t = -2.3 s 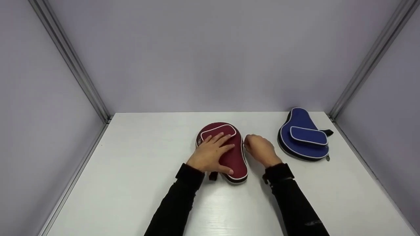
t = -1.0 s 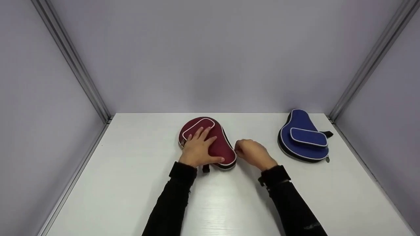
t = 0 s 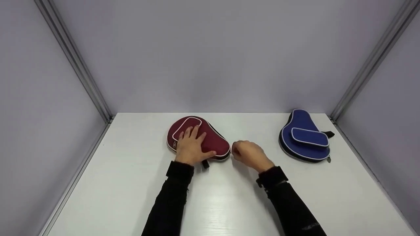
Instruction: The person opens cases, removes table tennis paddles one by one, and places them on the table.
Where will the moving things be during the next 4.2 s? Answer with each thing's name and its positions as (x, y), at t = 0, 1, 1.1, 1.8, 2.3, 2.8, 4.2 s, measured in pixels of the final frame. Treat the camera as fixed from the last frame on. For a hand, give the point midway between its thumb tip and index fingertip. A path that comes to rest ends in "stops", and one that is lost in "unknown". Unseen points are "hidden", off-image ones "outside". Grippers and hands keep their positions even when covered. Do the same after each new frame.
maroon paddle case: (197, 139) (199, 140) (200, 140) (199, 141) (203, 145) (213, 154) (218, 156)
left hand: (211, 142) (211, 143) (212, 143) (213, 143) (215, 149) (219, 160) (230, 173)
right hand: (236, 153) (239, 156) (240, 158) (231, 158) (237, 148) (243, 150) (249, 156)

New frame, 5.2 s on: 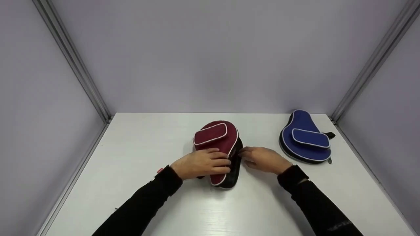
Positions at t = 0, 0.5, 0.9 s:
right hand: (243, 158) (244, 159) (253, 159)

